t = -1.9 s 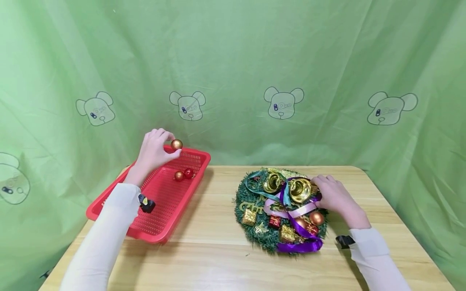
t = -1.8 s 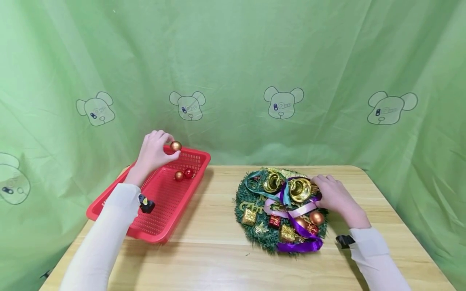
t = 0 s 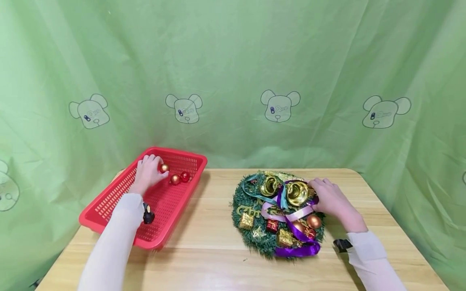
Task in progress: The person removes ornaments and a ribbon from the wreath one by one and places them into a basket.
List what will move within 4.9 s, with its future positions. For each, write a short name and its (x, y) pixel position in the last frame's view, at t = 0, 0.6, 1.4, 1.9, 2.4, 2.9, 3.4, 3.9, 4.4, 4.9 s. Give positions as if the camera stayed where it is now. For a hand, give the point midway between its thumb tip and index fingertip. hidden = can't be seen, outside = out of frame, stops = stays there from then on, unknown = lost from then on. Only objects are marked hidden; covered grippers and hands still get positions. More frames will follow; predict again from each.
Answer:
gold ball ornament: (165, 168) (163, 173) (163, 177) stops
left hand: (177, 168) (176, 172) (176, 176) (177, 177) (177, 176) (177, 175) (177, 173) (176, 169) (184, 150) (213, 145)

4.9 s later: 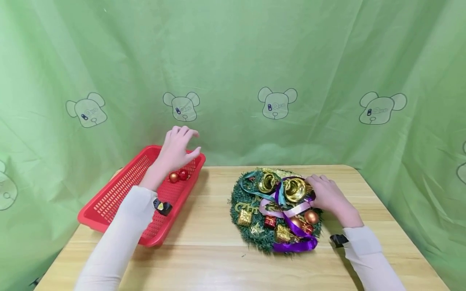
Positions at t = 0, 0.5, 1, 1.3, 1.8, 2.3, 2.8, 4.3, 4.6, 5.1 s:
gold ball ornament: (295, 223) (295, 223) (295, 223) (295, 223) (295, 223) (294, 222) (294, 223) (296, 217) (297, 212) (295, 210)
left hand: (210, 143) (250, 160) (280, 193) (293, 201) (307, 212) (309, 218) (305, 222) (309, 216) (309, 212) (306, 209)

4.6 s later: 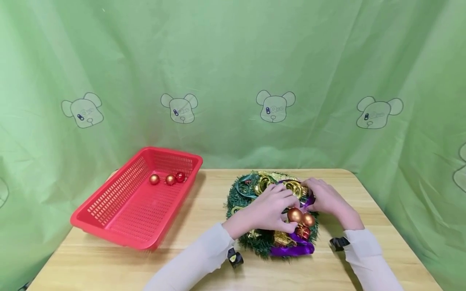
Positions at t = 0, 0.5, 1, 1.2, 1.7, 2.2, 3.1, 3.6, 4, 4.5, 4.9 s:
gold ball ornament: (294, 215) (292, 213) (290, 206) (287, 203) (279, 191) (268, 179) (239, 162) (222, 159) (204, 153) (182, 151) (173, 155)
left hand: (306, 215) (304, 212) (302, 206) (298, 202) (291, 191) (279, 178) (250, 162) (235, 159) (216, 154) (196, 152) (186, 155)

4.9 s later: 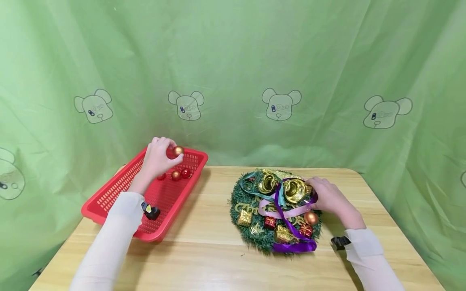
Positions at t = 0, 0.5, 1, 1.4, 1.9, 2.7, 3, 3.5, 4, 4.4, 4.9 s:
gold ball ornament: (178, 151) (172, 156) (169, 163) (169, 172) (171, 174) (177, 176) stops
left hand: (191, 152) (185, 156) (182, 163) (183, 171) (184, 174) (190, 176) stops

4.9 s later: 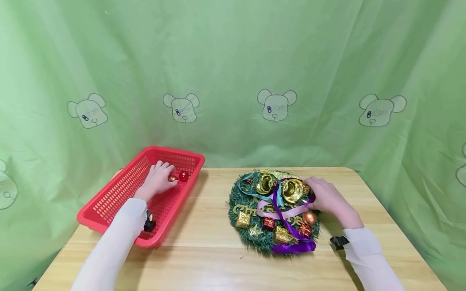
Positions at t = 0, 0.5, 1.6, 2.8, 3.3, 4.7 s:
left hand: (188, 177) (188, 163) (253, 159) (321, 211) (322, 215) (320, 217)

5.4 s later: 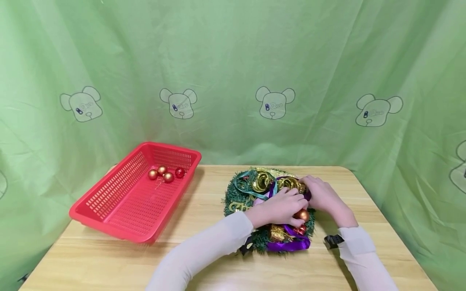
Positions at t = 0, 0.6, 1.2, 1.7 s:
gold ball ornament: (301, 215) (304, 208) (286, 182) (233, 151)
left hand: (313, 215) (315, 207) (297, 180) (244, 151)

